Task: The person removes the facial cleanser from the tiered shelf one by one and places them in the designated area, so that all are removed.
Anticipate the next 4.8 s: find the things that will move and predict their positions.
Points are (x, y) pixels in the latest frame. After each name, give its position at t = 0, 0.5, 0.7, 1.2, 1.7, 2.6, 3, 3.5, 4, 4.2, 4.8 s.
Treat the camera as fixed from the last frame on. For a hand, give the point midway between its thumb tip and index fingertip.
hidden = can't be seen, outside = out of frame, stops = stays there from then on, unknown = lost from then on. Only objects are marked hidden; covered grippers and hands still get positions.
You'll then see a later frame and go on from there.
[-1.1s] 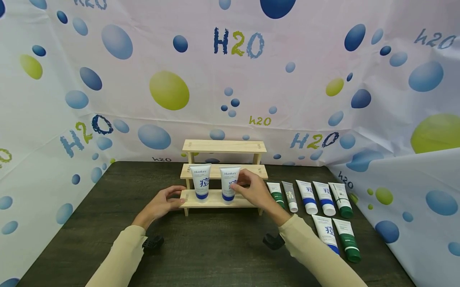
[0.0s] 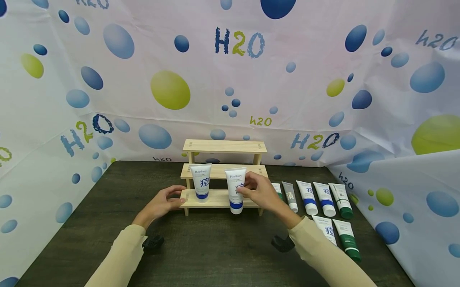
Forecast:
white and blue facial cleanser tube: (236, 191) (243, 192) (246, 193) (255, 196) (262, 199) (272, 202) (278, 204) (284, 206) (288, 210) (290, 212) (297, 218)
right hand: (237, 187) (245, 188) (248, 190) (257, 192) (264, 195) (273, 198) (278, 200) (285, 202) (289, 206) (292, 208) (301, 207)

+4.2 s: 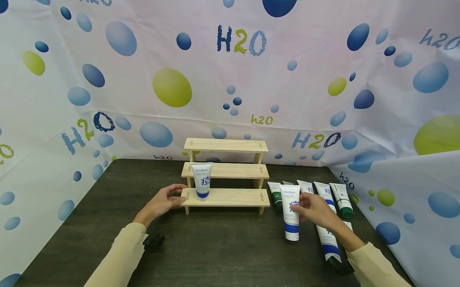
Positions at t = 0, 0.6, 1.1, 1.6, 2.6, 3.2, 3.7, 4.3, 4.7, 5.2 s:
white and blue facial cleanser tube: (291, 211) (299, 220) (303, 226) (307, 233) (308, 239) (309, 239) (313, 242) stops
right hand: (293, 207) (301, 207) (306, 213) (307, 220) (308, 223) (313, 222) (309, 214) (290, 202) (276, 194) (259, 189)

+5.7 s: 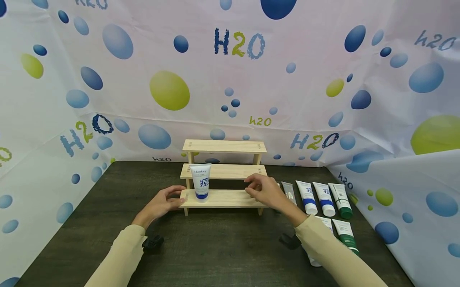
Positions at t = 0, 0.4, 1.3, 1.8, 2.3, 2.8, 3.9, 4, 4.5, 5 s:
right hand: (245, 187) (234, 188) (213, 188) (207, 184) stops

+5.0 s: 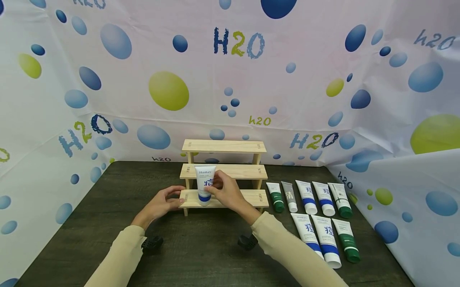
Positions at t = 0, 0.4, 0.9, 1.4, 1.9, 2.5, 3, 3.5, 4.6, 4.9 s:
white and blue facial cleanser tube: (205, 184) (206, 185) (207, 185) (210, 185) (218, 185) (226, 185) (230, 185) (236, 185) (256, 188) (261, 190)
right hand: (205, 184) (206, 184) (207, 185) (210, 185) (218, 185) (226, 185) (231, 185) (237, 185) (258, 186) (263, 187)

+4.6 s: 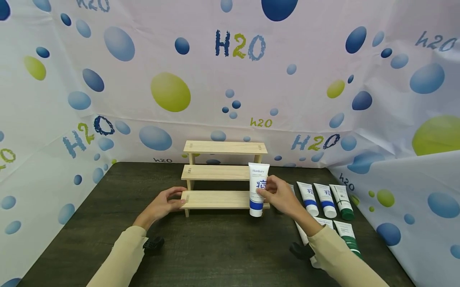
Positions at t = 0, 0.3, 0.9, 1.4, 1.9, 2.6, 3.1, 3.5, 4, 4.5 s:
white and blue facial cleanser tube: (257, 189) (262, 191) (270, 196) (279, 204) (283, 211) (286, 226) (285, 233) (284, 237) stops
right hand: (259, 187) (264, 188) (273, 189) (281, 196) (285, 202) (287, 217) (285, 225) (285, 227) stops

